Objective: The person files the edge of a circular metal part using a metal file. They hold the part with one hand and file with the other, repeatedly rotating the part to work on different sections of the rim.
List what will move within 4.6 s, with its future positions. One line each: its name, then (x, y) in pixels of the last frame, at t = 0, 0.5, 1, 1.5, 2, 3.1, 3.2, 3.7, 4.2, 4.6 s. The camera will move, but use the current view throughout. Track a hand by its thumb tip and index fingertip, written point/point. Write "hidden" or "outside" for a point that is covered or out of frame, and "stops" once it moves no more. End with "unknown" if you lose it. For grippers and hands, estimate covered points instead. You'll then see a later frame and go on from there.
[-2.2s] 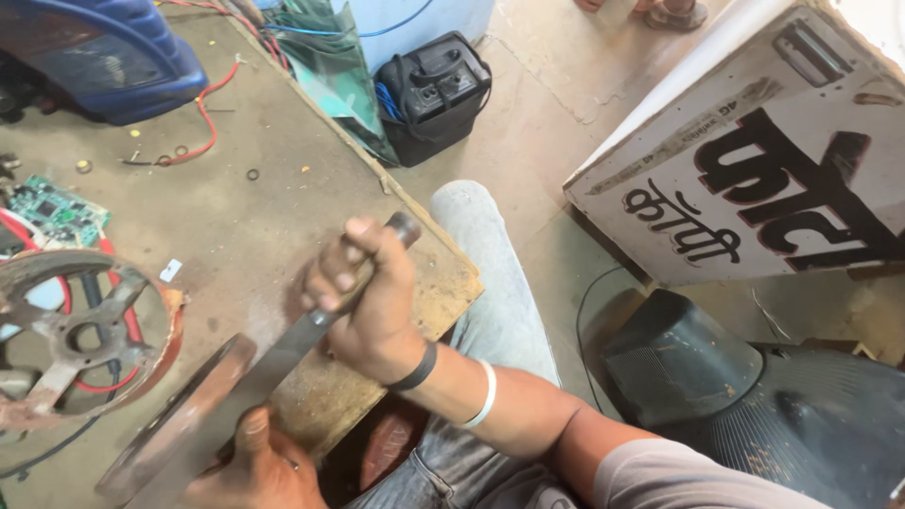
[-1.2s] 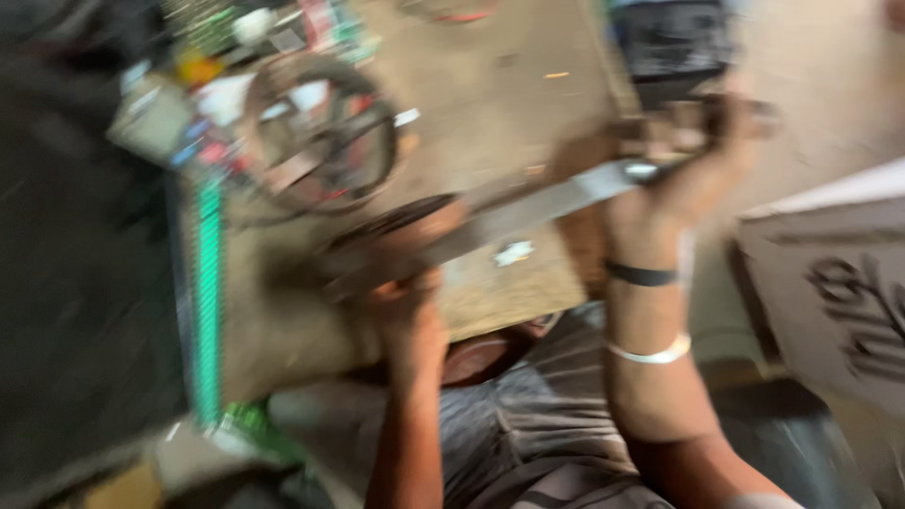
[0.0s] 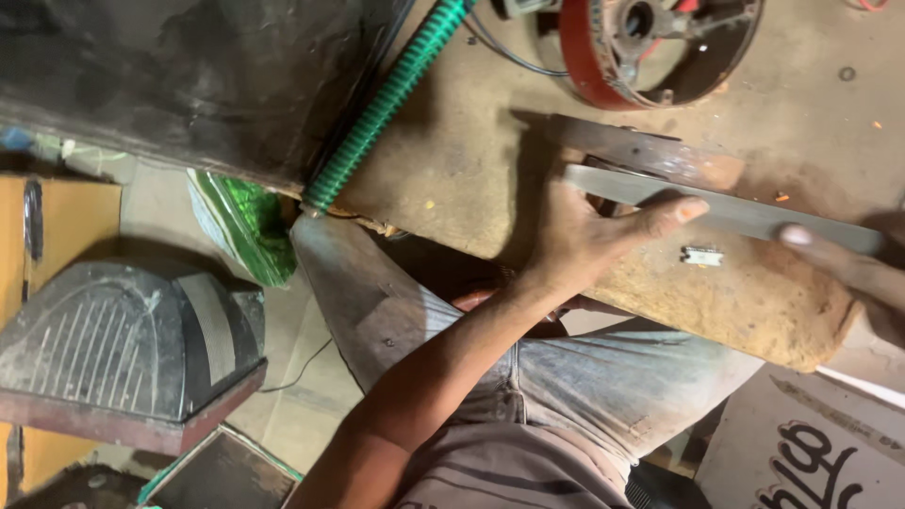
flat metal file with wooden handle: (756, 221) (707, 215) (641, 195) (638, 200) (720, 204) (867, 235) (853, 237) (865, 233) (863, 228) (861, 217)
rusty metal wheel with rotor and shaft: (648, 153) (650, 160) (654, 161) (655, 157) (654, 150) (651, 154) (651, 157) (663, 154) stops
left hand: (687, 220)/(671, 169) (691, 249)/(666, 182) (691, 244)/(650, 159) (691, 250)/(632, 148) (684, 243)/(657, 166) (666, 193)/(637, 143) (664, 188)/(634, 144) (610, 163)/(639, 160) (678, 198)/(645, 150) (624, 180)/(633, 147)
right hand: (776, 274)/(747, 236) (758, 276)/(745, 241) (744, 250)/(722, 221) (737, 256)/(717, 225) (750, 262)/(735, 221) (815, 267)/(884, 265) (800, 270)/(889, 259) (812, 255)/(834, 229) (790, 260)/(814, 239) (820, 261)/(887, 233)

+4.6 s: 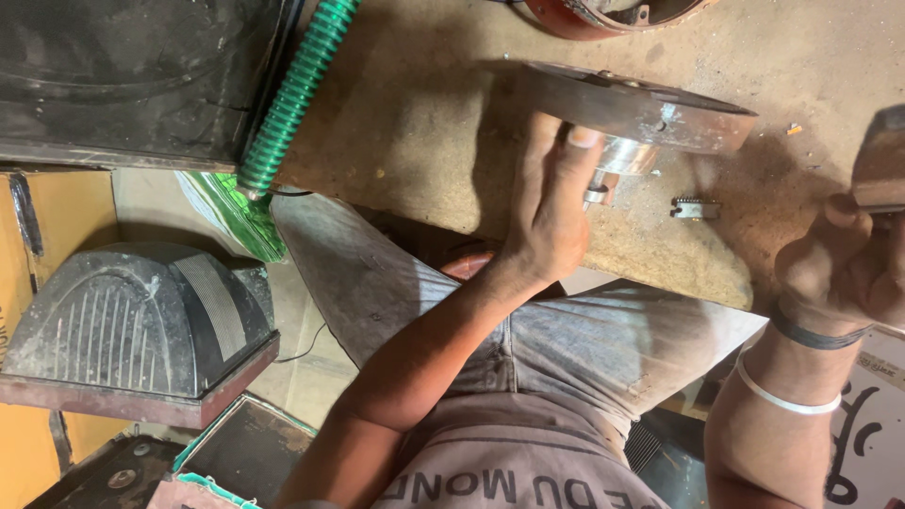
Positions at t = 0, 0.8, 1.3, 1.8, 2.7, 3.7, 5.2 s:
flat metal file with wooden handle: (881, 170) (874, 177) (870, 181) (810, 157) (606, 183) (566, 125) (661, 147)
rusty metal wheel with rotor and shaft: (638, 113) (651, 121) (642, 117) (636, 117) (613, 102) (606, 85) (628, 90)
left hand: (584, 141)/(603, 101) (508, 258)/(632, 107) (491, 237)/(623, 111) (568, 207)/(623, 124) (542, 104)/(603, 129) (545, 109)/(568, 129) (570, 117)/(606, 125)
right hand: (830, 223)/outside (847, 222)/(855, 205) (803, 225)/(830, 190) (777, 237)/(859, 212) (697, 198)/(656, 198) (660, 207)/(641, 158) (726, 198)/(717, 164)

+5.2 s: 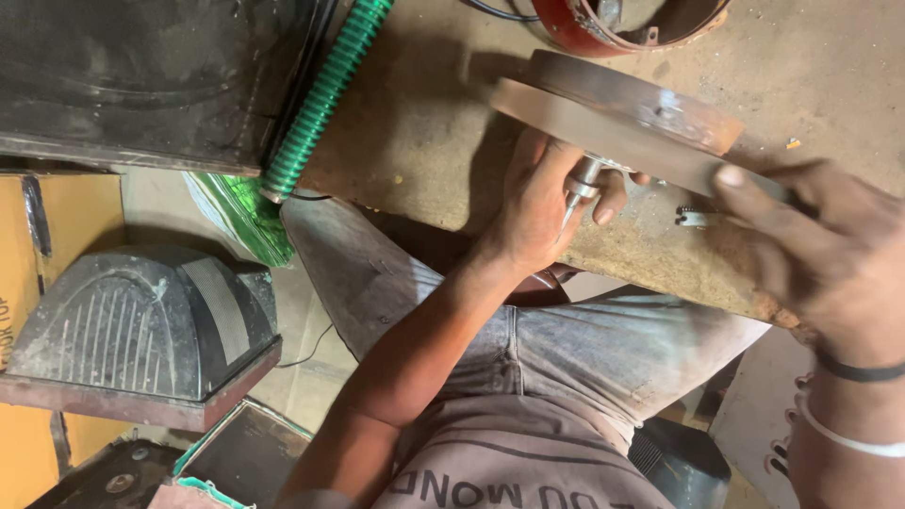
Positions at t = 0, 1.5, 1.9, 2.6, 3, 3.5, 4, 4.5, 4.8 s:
flat metal file with wooden handle: (665, 157) (663, 169) (596, 129) (679, 174) (590, 127) (647, 211) (637, 220) stops
rusty metal wheel with rotor and shaft: (633, 102) (610, 101) (636, 102) (621, 105) (634, 102) (624, 104) (629, 105) (628, 113) (619, 106)
left hand: (579, 126)/(612, 135) (560, 126)/(598, 134) (580, 123)/(616, 140) (569, 114)/(605, 138) (587, 125)/(616, 135) (574, 109)/(616, 106) (642, 155)/(625, 111) (664, 157)/(613, 100) (638, 142)/(590, 74)
right hand: (728, 206)/(718, 173) (731, 214)/(717, 175) (701, 202)/(684, 167) (744, 208)/(725, 171) (695, 192)/(664, 148) (703, 222)/(713, 207) (709, 228)/(727, 192) (713, 237)/(727, 198) (710, 234)/(736, 199)

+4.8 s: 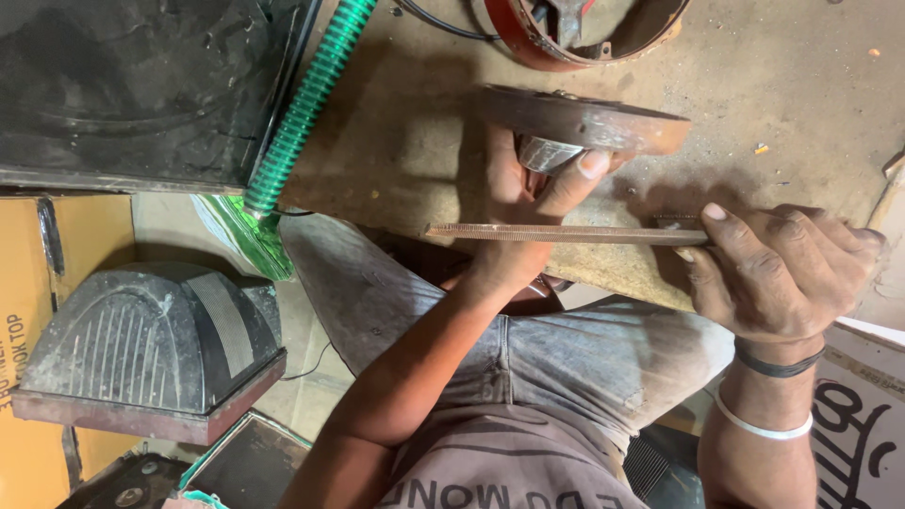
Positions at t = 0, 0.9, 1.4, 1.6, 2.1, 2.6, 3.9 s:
flat metal file with wooden handle: (615, 236) (581, 179) (549, 140) (672, 169) (647, 198) (652, 202) (588, 186)
rusty metal wheel with rotor and shaft: (583, 124) (590, 111) (601, 104) (596, 106) (600, 135) (594, 141) (598, 130)
left hand: (600, 161)/(556, 92) (522, 110)/(590, 120) (536, 140)/(572, 151) (538, 132)/(590, 138) (559, 191)/(569, 184) (557, 202)/(570, 191) (559, 185)/(577, 188)
right hand: (686, 247)/(710, 212) (656, 221)/(666, 189) (660, 181)/(628, 154) (733, 196)/(705, 167) (729, 203)/(689, 190) (724, 206)/(702, 189) (671, 208)/(654, 184)

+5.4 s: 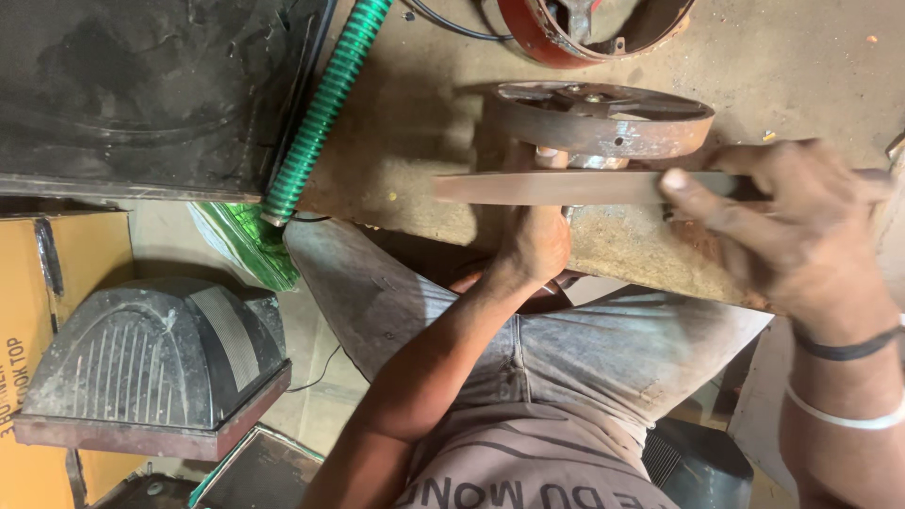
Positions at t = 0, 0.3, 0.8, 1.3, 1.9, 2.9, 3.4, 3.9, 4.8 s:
flat metal file with wooden handle: (622, 187) (618, 182) (600, 188) (613, 193) (664, 184) (666, 173) (662, 175) (645, 154) (650, 152)
rusty metal wheel with rotor and shaft: (600, 123) (620, 129) (598, 134) (594, 136) (618, 132) (621, 119) (625, 119) (632, 113) (629, 108)
left hand: (552, 173)/(571, 180) (567, 165)/(584, 189) (541, 175)/(568, 186) (544, 183)/(563, 179) (571, 177)/(578, 155) (570, 145)/(593, 138) (574, 148)/(588, 123) (632, 187)/(616, 145) (643, 183)/(615, 146)
right hand: (709, 200)/(664, 189) (707, 202)/(677, 184) (672, 205)/(653, 181) (673, 208)/(666, 185) (717, 179)/(701, 157) (716, 185)/(695, 173) (702, 194)/(704, 170) (692, 190)/(689, 170) (691, 179)/(691, 157)

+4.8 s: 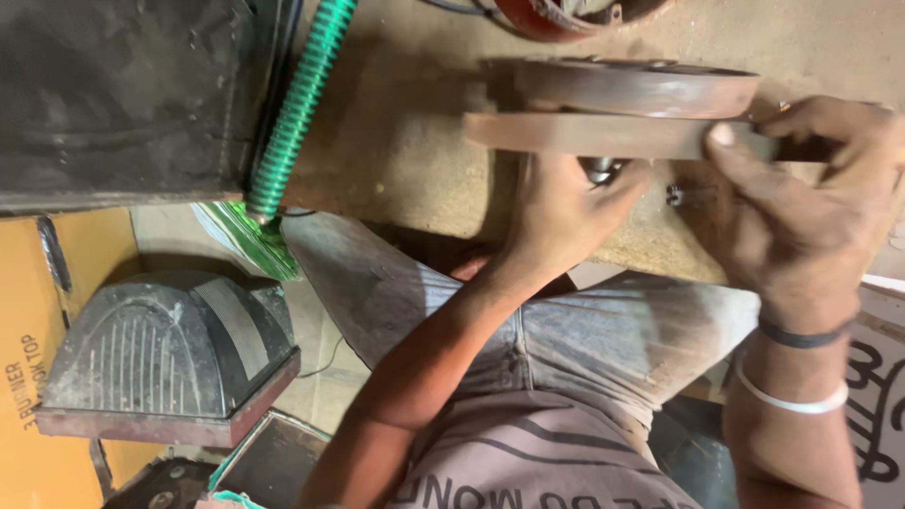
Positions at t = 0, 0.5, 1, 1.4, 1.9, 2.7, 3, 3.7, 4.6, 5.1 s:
flat metal file with wooden handle: (658, 137) (611, 137) (635, 151) stops
rusty metal wheel with rotor and shaft: (636, 89) (612, 89) (606, 88) (600, 87) stops
left hand: (650, 170)/(621, 131) (650, 156)/(631, 126) (638, 156)/(615, 118) (634, 159)/(602, 112) (634, 160)/(599, 110) (636, 156)/(582, 96) (635, 156)/(576, 94) (634, 155)/(572, 86) stops
right hand: (702, 167)/(702, 143) (685, 158)/(679, 140) (680, 155)/(670, 142) (674, 162)/(673, 139) (683, 165)/(678, 141) (693, 163)/(675, 143) (692, 170)/(678, 144) (690, 170)/(680, 144) (677, 162)/(679, 141) (673, 156)/(678, 138)

